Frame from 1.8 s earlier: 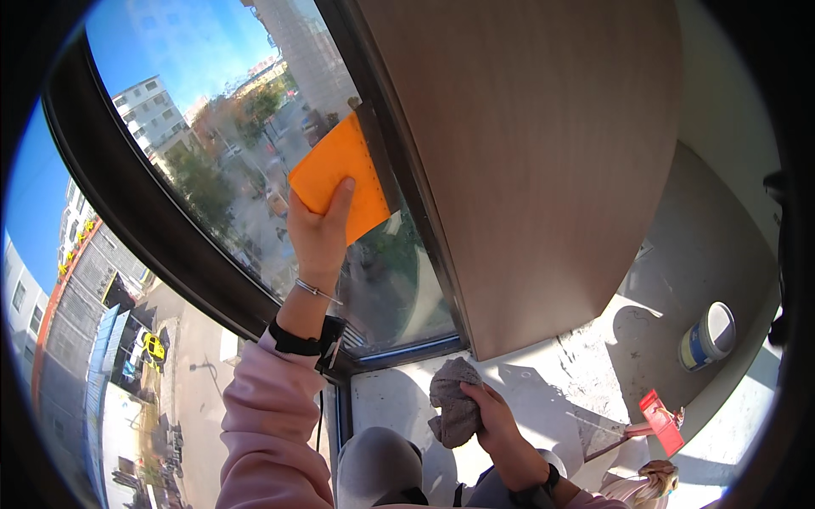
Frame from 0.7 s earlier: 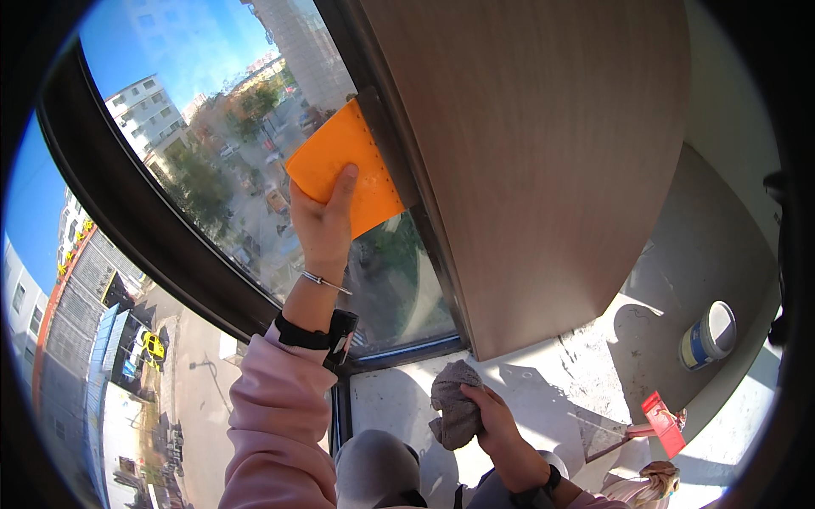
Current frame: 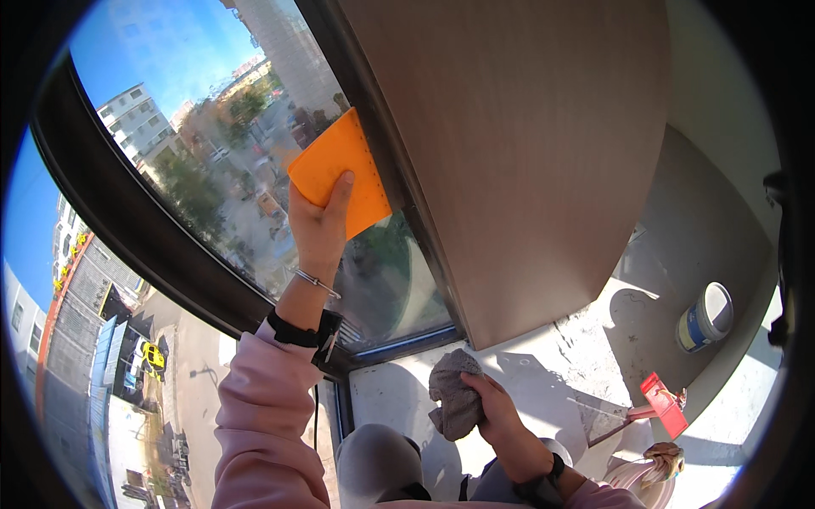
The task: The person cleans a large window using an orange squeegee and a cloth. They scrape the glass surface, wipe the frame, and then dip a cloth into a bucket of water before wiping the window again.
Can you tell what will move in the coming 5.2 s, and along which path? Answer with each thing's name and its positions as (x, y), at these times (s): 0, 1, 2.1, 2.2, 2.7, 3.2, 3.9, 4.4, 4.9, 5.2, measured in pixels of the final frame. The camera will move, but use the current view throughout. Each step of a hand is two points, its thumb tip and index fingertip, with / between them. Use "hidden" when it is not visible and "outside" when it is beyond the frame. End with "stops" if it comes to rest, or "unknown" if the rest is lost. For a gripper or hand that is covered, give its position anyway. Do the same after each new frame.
orange squeegee: (346, 172) (377, 223) (390, 249) (391, 260) (412, 280) (316, 206) (321, 106) (320, 120) (343, 161) (355, 183)
gray cloth: (455, 396) (452, 397) (452, 400) (452, 403) (455, 408) (463, 394) (481, 382) (471, 383) (464, 385) (461, 389)
left hand: (341, 172)/(321, 162) (376, 227)/(354, 215) (392, 256)/(374, 246) (394, 266)/(376, 257) (415, 286)/(399, 280) (322, 219)/(305, 205) (327, 126)/(310, 122) (323, 132)/(307, 128) (341, 168)/(325, 163) (358, 192)/(340, 187)
right hand: (465, 374)/(457, 372) (463, 377)/(452, 375) (462, 382)/(451, 379) (464, 383)/(454, 381) (467, 390)/(458, 387) (477, 374)/(468, 372) (490, 358)/(484, 359) (480, 360)/(475, 360) (475, 364)/(468, 365) (472, 367)/(465, 368)

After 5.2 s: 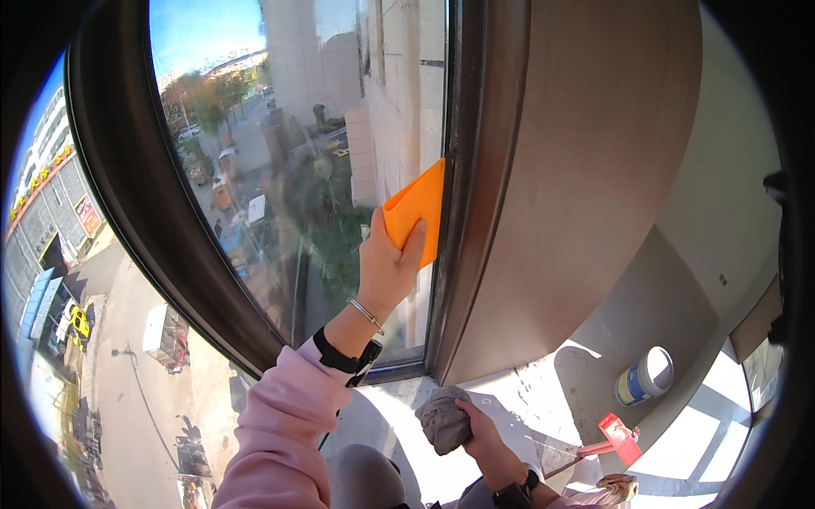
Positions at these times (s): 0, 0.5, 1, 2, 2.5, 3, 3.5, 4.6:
orange squeegee: (418, 209) (411, 236) (431, 277) (410, 280) (414, 282) (418, 301) (414, 315) (375, 366)
gray cloth: (444, 420) (438, 425) (438, 424) (442, 433) (456, 440) (454, 439) (451, 438) (440, 329)
left hand: (421, 219)/(398, 208) (415, 251)/(392, 237) (428, 277)/(407, 266) (417, 290)/(401, 281) (418, 289)/(405, 279) (419, 311)/(409, 304) (418, 322)/(410, 317) (375, 374)/(371, 367)
right hand: (459, 401)/(448, 401) (453, 406)/(442, 405) (453, 406)/(440, 405) (456, 414)/(443, 416) (473, 423)/(461, 425) (472, 424)/(461, 425) (469, 425)/(459, 427) (449, 376)/(439, 359)

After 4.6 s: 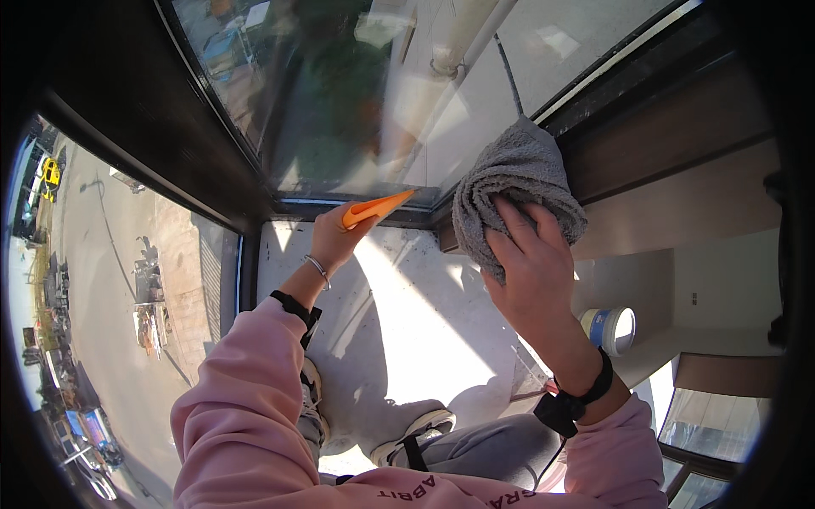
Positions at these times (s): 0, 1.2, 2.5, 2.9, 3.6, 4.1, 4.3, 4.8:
orange squeegee: (377, 207) (395, 133) (422, 216) (418, 213) (423, 216) (420, 210) (421, 217) (417, 218)
gray cloth: (516, 193) (699, 38) (610, 393) (682, 389) (556, 393) (553, 390) (550, 382) (547, 383)
left hand: (375, 220)/(370, 207) (413, 145)/(396, 125) (423, 227)/(420, 217) (417, 220)/(414, 210) (421, 224)/(419, 214) (421, 221)/(418, 212) (421, 223)/(418, 215) (417, 228)/(413, 221)

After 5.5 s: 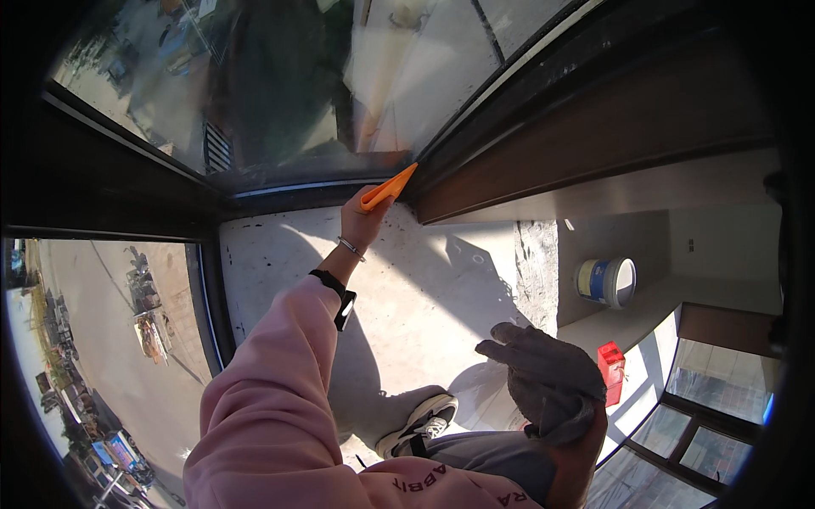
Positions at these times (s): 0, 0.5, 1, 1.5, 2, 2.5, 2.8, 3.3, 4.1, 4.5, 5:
orange squeegee: (388, 187) (392, 186) (385, 188) (383, 181) (384, 181) (378, 200) (393, 191) (396, 189) (383, 195) (398, 193) (411, 178)
gray cloth: (550, 379) (542, 371) (543, 370) (542, 377) (542, 380) (544, 391) (543, 388) (536, 378) (534, 374) (538, 383) (539, 390)
left hand: (391, 199)/(386, 192) (392, 197)/(387, 187) (385, 201)/(381, 187) (386, 195)/(380, 183) (382, 200)/(376, 187) (378, 218)/(369, 209) (393, 203)/(388, 188) (396, 197)/(392, 188) (390, 207)/(388, 196) (400, 208)/(391, 195) (408, 192)/(398, 180)
right hand: (560, 417)/(581, 377) (528, 422)/(571, 371) (532, 421)/(573, 371) (537, 425)/(572, 379) (593, 403)/(574, 380) (539, 433)/(573, 388) (586, 409)/(572, 382) (556, 418)/(566, 383) (549, 412)/(566, 373) (538, 430)/(567, 386) (563, 420)/(566, 389)

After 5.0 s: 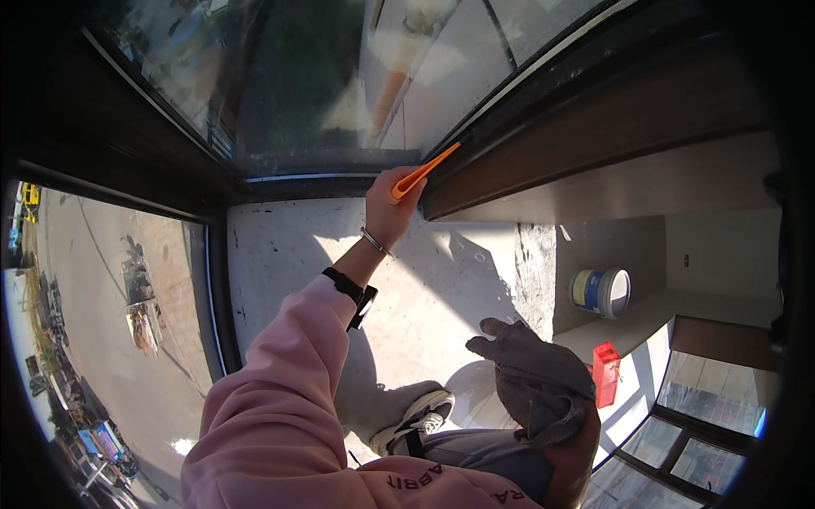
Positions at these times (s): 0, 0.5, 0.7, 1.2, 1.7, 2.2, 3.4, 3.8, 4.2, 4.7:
orange squeegee: (423, 172) (443, 153) (457, 162) (483, 124) (538, 84) (514, 102) (495, 100) (495, 71) (475, 66) (546, 111)
gray cloth: (540, 379) (539, 371) (535, 369) (530, 365) (537, 375) (542, 377) (541, 381) (544, 388) (537, 381) (538, 379)
left hand: (419, 185)/(410, 173) (438, 168)/(430, 157) (454, 161)/(453, 148) (480, 148)/(467, 130) (529, 115)/(526, 93) (508, 122)/(485, 96) (492, 109)/(471, 81) (490, 97)/(474, 69) (482, 88)/(461, 65) (528, 110)/(508, 73)
right hand: (565, 407)/(566, 379) (563, 396)/(560, 370) (571, 391)/(558, 367) (558, 385)/(547, 363) (575, 381)/(554, 363) (571, 391)/(557, 371) (569, 403)/(559, 380) (578, 400)/(564, 380) (562, 403)/(560, 380) (566, 393)/(557, 372)

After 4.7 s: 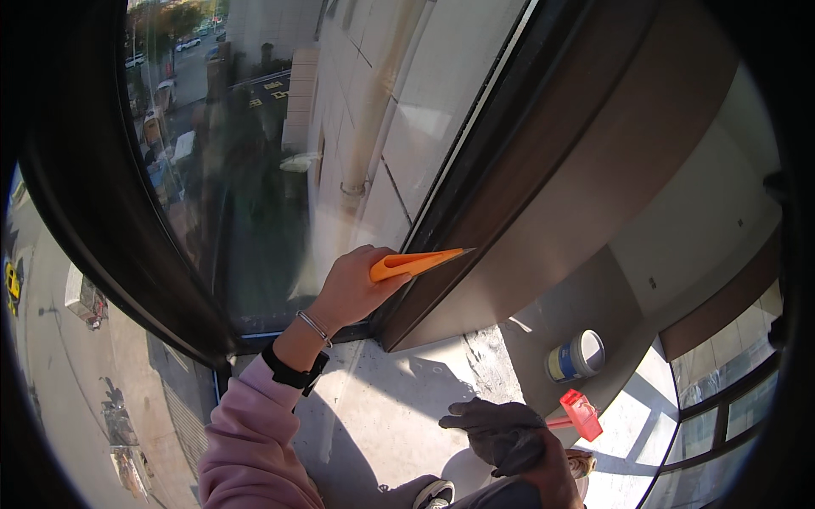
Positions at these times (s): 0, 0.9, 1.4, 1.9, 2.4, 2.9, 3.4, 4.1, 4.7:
orange squeegee: (418, 262) (451, 88) (435, 48) (502, 12) outside (515, 36) (488, 148) (492, 26) (485, 31)
gray cloth: (500, 433) (488, 421) (483, 413) (473, 409) (457, 401) (455, 405) stops
left hand: (405, 267)/(394, 247) (449, 113)/(425, 97) (454, 75)/(426, 60) (503, 25)/outside outside (517, 74)/(549, 51) (470, 151)/(483, 118) (509, 26)/(474, 9) (494, 22)/(462, 5)
right hand: (528, 433)/(516, 423) (500, 425)/(498, 409) (510, 397)/(490, 400) (498, 388)/(478, 392) (479, 388)/(463, 385) (473, 396)/(460, 389) (479, 401)/(463, 394) stops

